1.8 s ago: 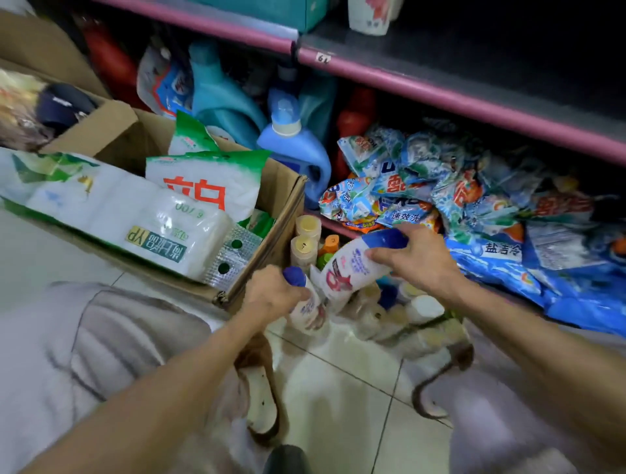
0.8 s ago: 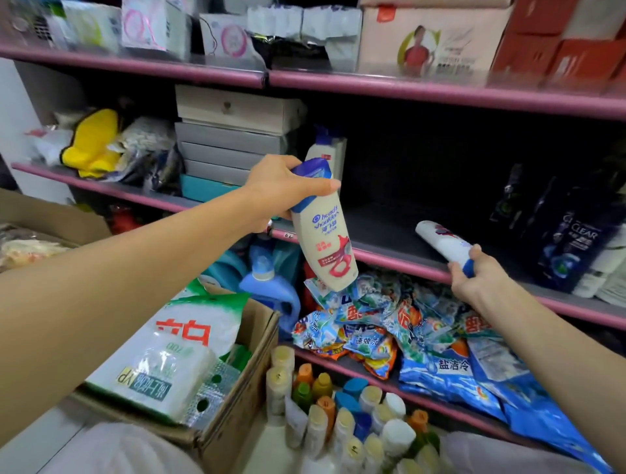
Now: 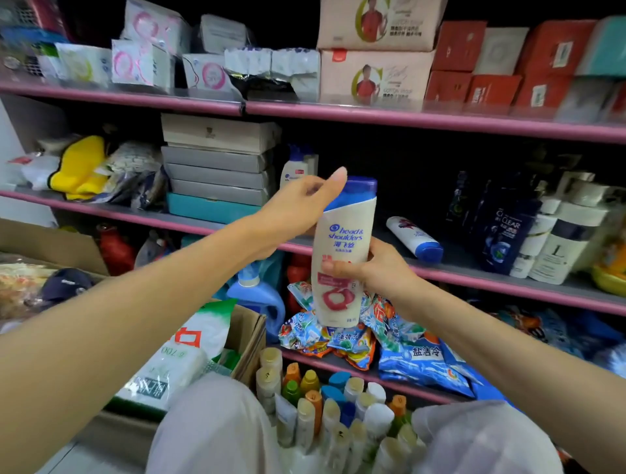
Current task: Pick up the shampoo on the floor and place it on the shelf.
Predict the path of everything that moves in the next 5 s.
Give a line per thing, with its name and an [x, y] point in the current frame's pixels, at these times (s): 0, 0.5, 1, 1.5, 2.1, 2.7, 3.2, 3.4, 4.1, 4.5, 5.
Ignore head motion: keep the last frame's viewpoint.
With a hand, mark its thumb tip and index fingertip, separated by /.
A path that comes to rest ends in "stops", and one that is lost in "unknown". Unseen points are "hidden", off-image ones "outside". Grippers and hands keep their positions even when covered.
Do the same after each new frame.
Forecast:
white Head & Shoulders bottle with blue cap: [342, 252] [329, 210] [289, 192] stops
left hand: [345, 170]/[340, 203] [318, 246]/[313, 228] [281, 207]/[282, 190] [289, 228]/[277, 209] [307, 208]/[274, 195] [303, 212]/[275, 207] [304, 213]/[276, 208] [304, 213]/[277, 208] [303, 216]/[276, 210] [302, 217]/[275, 210] [301, 216]/[275, 202]
right hand: [322, 267]/[329, 245] [308, 219]/[321, 205] [274, 198]/[286, 188] [282, 226]/[287, 215] [314, 225]/[310, 213] [303, 197]/[314, 186] [302, 200]/[308, 190] [302, 200]/[309, 190] [297, 218]/[300, 206] [293, 215]/[297, 206] [292, 214]/[299, 206]

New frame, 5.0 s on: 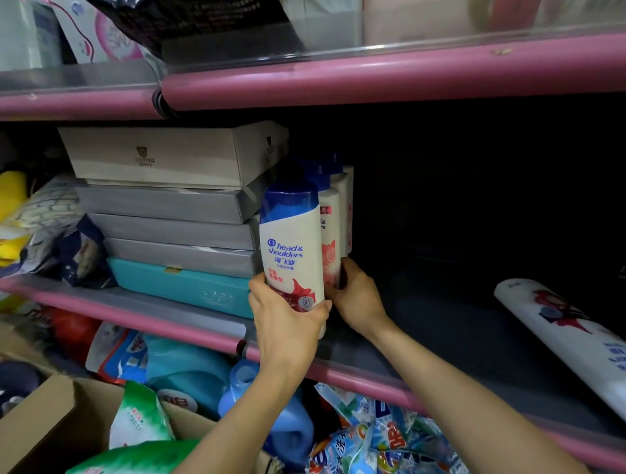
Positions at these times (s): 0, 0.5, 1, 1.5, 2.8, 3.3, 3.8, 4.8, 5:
white Head & Shoulders bottle with blue cap: [577, 342] [577, 342] [582, 357] [621, 341] outside outside [297, 244] [293, 265] [292, 263]
left hand: [330, 300]/[279, 273] [332, 293]/[283, 265] [415, 364]/[418, 352] outside/[540, 402] outside outside [307, 303]/[290, 268] [288, 311]/[273, 281] [287, 308]/[274, 286]
right hand: [312, 281]/[324, 261] [317, 282]/[325, 263] [488, 347]/[530, 289] outside unknown

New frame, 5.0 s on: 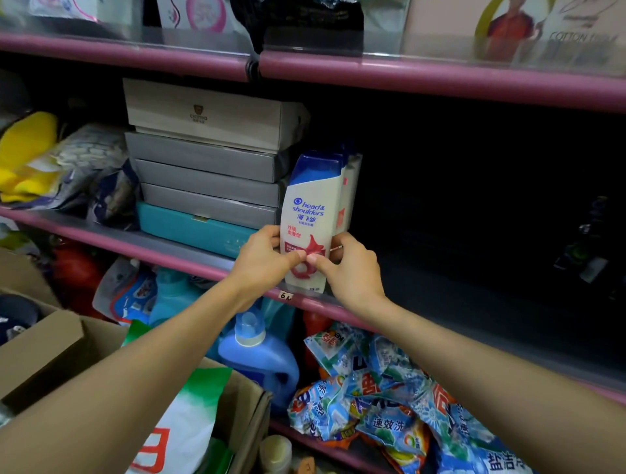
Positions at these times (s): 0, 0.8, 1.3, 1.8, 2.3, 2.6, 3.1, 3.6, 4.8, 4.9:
white Head & Shoulders bottle with blue cap: [310, 221] [306, 215] [305, 216] [301, 214] [298, 209] stops
small white Pantene bottle with gold cap: hidden hidden hidden hidden outside outside hidden hidden [343, 466] [342, 467]
left hand: [304, 253]/[296, 235] [300, 265]/[309, 245] [301, 263]/[306, 245] [297, 262]/[300, 242] [284, 302]/[286, 279] [287, 416]/[295, 407] outside/[286, 460] outside/[297, 459] [358, 395]/[352, 396] [357, 388]/[353, 395]
right hand: [307, 253]/[323, 245] [295, 268]/[315, 250] [296, 271]/[321, 251] [299, 272]/[316, 258] [318, 303]/[320, 284] [299, 408]/[304, 389] outside outside outside outside

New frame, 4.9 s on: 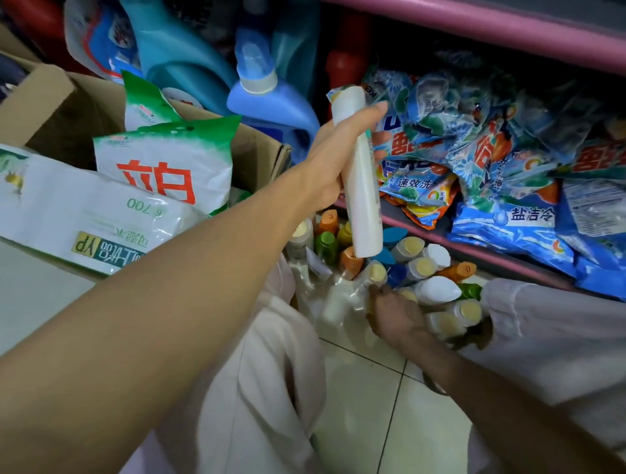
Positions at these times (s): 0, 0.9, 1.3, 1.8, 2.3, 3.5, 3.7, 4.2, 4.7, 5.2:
small white Pantene bottle with gold cap: [358, 172] outside hidden hidden outside outside outside outside stops
white Pantene bottle with yellow label: [381, 308] outside outside outside outside outside outside outside hidden hidden
left hand: [386, 113]/[380, 128] outside unknown
right hand: [372, 308]/[370, 286] outside outside outside outside outside outside outside unknown

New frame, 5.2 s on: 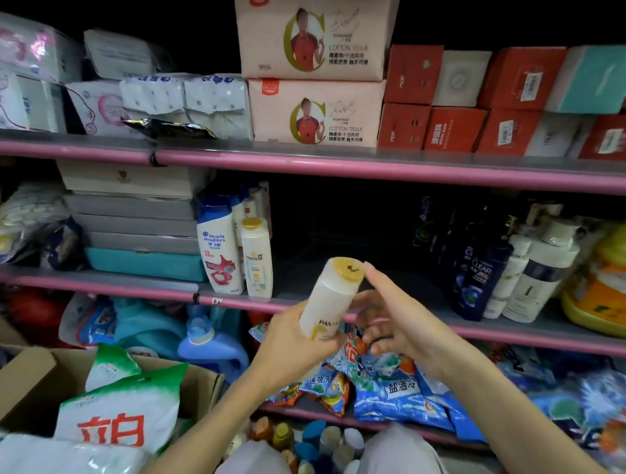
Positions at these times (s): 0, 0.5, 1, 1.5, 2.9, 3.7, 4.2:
white Pantene bottle with yellow label: [329, 303] [326, 347] [308, 334] [313, 253] [281, 245] [280, 244] [276, 233]
left hand: [343, 339]/[332, 325] [354, 365]/[345, 351] [336, 339]/[333, 321] [270, 286]/[244, 276] [274, 283]/[246, 277] [273, 285]/[246, 277] [262, 331]/[257, 323]
right hand: [361, 265]/[339, 312] [346, 266]/[328, 297] [299, 313]/[296, 303] [300, 246]/[308, 237] [266, 281]/[265, 266] [264, 280]/[266, 264] [287, 298]/[290, 281]

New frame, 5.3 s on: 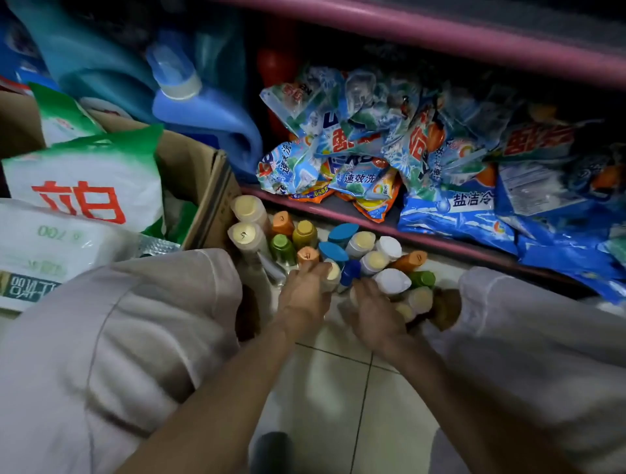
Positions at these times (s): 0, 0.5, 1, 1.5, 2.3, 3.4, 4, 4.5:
white Pantene bottle with pale green label: [329, 277] [325, 281] [311, 292] [294, 293] hidden hidden hidden hidden
white Pantene bottle with gold cap: [354, 301] [357, 311] [356, 323] [378, 294] outside hidden hidden hidden
left hand: [326, 288]/[330, 262] [316, 287]/[340, 258] [313, 294]/[324, 277] [313, 245]/[289, 234] unknown
right hand: [349, 303]/[353, 277] [364, 322]/[354, 290] [357, 327]/[354, 316] [405, 288]/[403, 275] outside unknown

